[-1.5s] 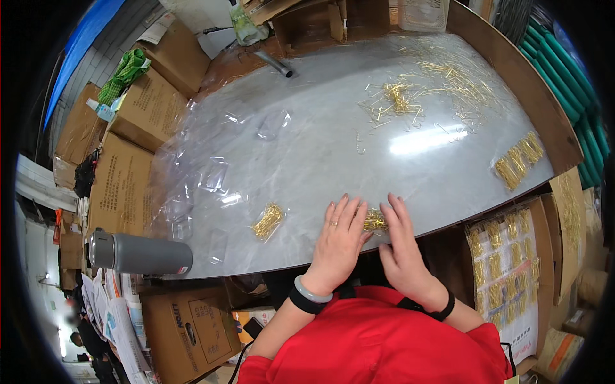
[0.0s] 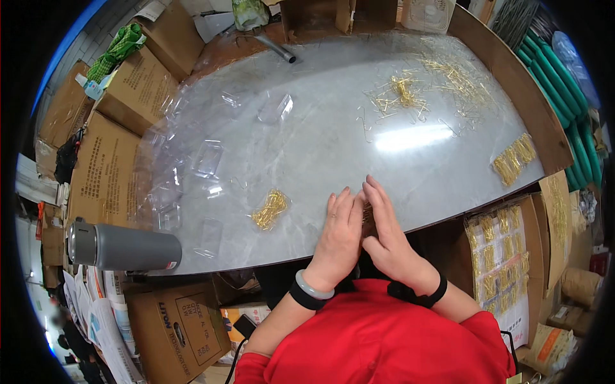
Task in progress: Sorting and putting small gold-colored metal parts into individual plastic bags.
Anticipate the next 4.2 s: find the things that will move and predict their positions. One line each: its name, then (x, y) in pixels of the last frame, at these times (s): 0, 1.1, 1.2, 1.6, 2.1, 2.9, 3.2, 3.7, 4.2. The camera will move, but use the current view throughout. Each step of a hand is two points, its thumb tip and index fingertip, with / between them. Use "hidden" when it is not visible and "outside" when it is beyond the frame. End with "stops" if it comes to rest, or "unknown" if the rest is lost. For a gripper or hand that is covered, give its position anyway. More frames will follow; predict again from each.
bunch of gold metal hooks: (367, 217) (349, 219) (346, 220) (341, 219) (330, 280) (337, 214) (333, 218) (338, 216) (328, 213)
clear plastic blister tray: (209, 238) (199, 240) (210, 250) (326, 279) (332, 281) (335, 215) (332, 218) (336, 216) (328, 214)
left hand: (360, 223)/(361, 192) (205, 246)/(203, 257) (205, 256)/(206, 263) (312, 284)/(311, 287) (322, 284)/(324, 286) (340, 234)/(326, 206) (339, 234)/(322, 208) (337, 235)/(327, 208) (338, 229)/(330, 204)
right hand: (372, 233)/(367, 185) (369, 220)/(358, 206) (369, 223)/(357, 208) (363, 224)/(351, 208) (353, 280)/(339, 269) (349, 235)/(346, 207) (347, 240)/(341, 211) (351, 228)/(344, 206) (384, 135)/(381, 120)

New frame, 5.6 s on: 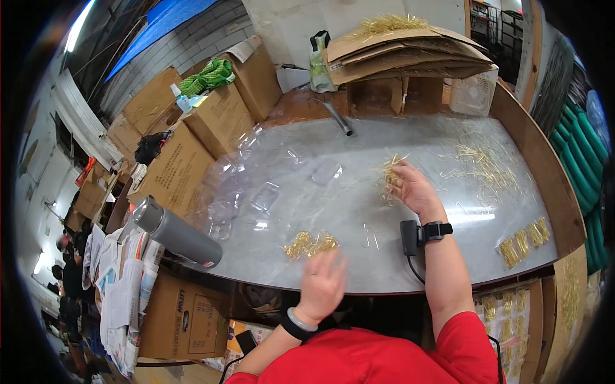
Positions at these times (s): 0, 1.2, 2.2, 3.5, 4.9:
bunch of gold metal hooks: (392, 174) (409, 176) (405, 201) (381, 254) (373, 256)
left hand: (340, 274)/(344, 255) (384, 282)/(383, 268) (387, 274)/(379, 249) (380, 264)/(369, 240) (356, 279)/(360, 237)
right hand: (394, 167)/(394, 158) (406, 177)/(409, 164) (405, 209)/(404, 191) (405, 252)/(407, 238) (382, 267)/(389, 241)

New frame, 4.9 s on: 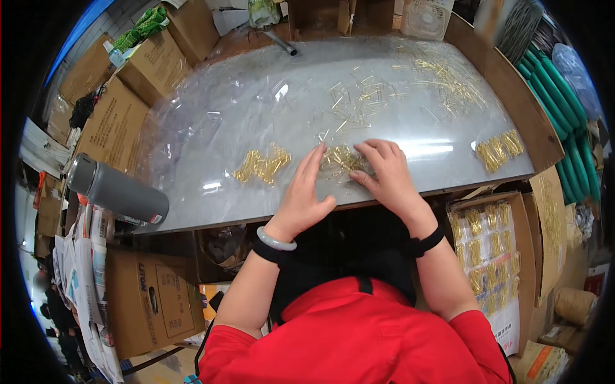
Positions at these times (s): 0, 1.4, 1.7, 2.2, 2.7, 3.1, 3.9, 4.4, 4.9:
bunch of gold metal hooks: (341, 160) (343, 174) (344, 177) (336, 175) (343, 179) (350, 182) (352, 177) (339, 179) (347, 170)
left hand: (324, 195)/(321, 143) (342, 191)/(328, 158) (343, 197)/(331, 162) (344, 198)/(336, 162) (348, 202)/(333, 163) (350, 202)/(341, 162) (361, 204)/(345, 154) (328, 198)/(323, 170) (353, 202)/(330, 155)
right hand: (352, 177)/(355, 147) (355, 181)/(352, 157) (355, 195)/(347, 166) (339, 198)/(334, 162) (366, 193)/(359, 172) (361, 191)/(356, 158) (376, 191)/(351, 163) (350, 192)/(344, 163) (360, 188)/(355, 163)

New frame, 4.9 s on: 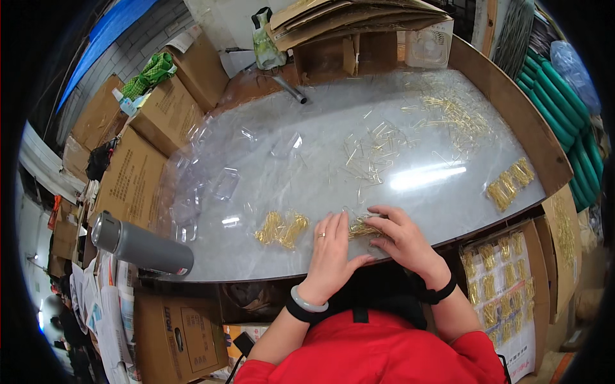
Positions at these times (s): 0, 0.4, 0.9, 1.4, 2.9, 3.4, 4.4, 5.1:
bunch of gold metal hooks: (360, 228) (370, 231) (366, 230) (364, 236) (370, 227) (367, 235) stops
left hand: (367, 255)/(344, 214) (373, 252)/(365, 219) (368, 249)/(355, 223) (365, 250)/(355, 220) (361, 251)/(358, 210) (361, 251)/(359, 214) (361, 248)/(364, 219) (366, 253)/(361, 220)
right hand: (374, 243)/(367, 222) (386, 241)/(382, 222) (390, 243)/(387, 214) (382, 235)/(381, 229) (390, 245)/(388, 211) (369, 255)/(365, 216) (379, 241)/(375, 216) (386, 245)/(390, 232)

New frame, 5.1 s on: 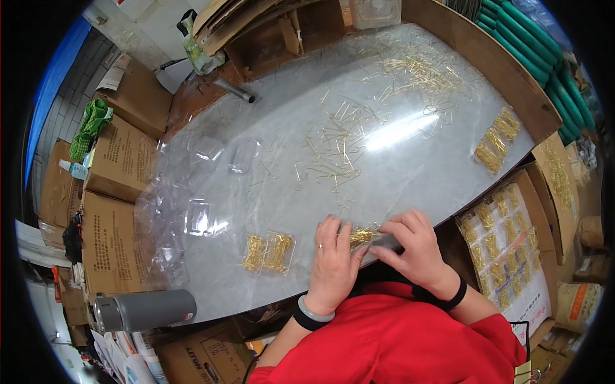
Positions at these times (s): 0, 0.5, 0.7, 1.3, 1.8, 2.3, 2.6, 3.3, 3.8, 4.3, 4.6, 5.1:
bunch of gold metal hooks: (361, 235) (361, 235) (359, 233) (357, 235) (349, 240) (350, 238) (354, 234) (362, 236) (369, 228) (365, 237) (357, 241) (350, 247)
left hand: (362, 250)/(348, 219) (364, 253)/(350, 220) (360, 252)/(347, 219) (363, 252)/(337, 214) (364, 262)/(333, 220) (351, 250)/(344, 224) (343, 254)/(335, 238) (367, 257)/(344, 220) (367, 247)/(358, 221) (367, 249)/(355, 223) (361, 251)/(351, 222) (352, 262)/(338, 228)
right hand: (381, 241)/(383, 227) (386, 235)/(375, 228) (375, 233)/(367, 211) (371, 232)/(355, 210) (362, 249)/(356, 228) (360, 245)/(351, 221) (364, 245)/(356, 218) (379, 231)/(371, 210) (391, 238)/(379, 205) (379, 234)/(369, 220) (365, 249)/(354, 224) (369, 254)/(352, 229)

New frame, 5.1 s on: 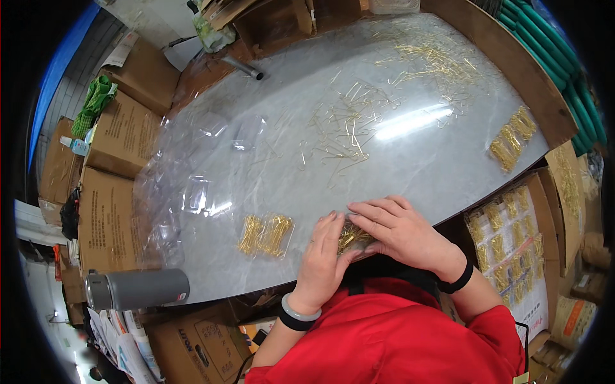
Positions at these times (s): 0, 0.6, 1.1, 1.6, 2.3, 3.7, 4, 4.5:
bunch of gold metal hooks: (352, 235) (364, 224) (365, 222) (371, 228) stops
left hand: (352, 251)/(340, 214) (347, 245)/(348, 209) (351, 244)/(351, 215) (354, 246)/(360, 221) (361, 247)/(365, 224) (356, 246)/(363, 223) (359, 247)/(359, 218) (362, 245)/(361, 217)
right hand: (371, 244)/(355, 216) (376, 243)/(366, 217) (377, 235)/(378, 231) (368, 210)/(371, 206) (369, 207)/(370, 199) (390, 230)/(387, 222) (396, 231)/(395, 220) (395, 227)/(396, 220)

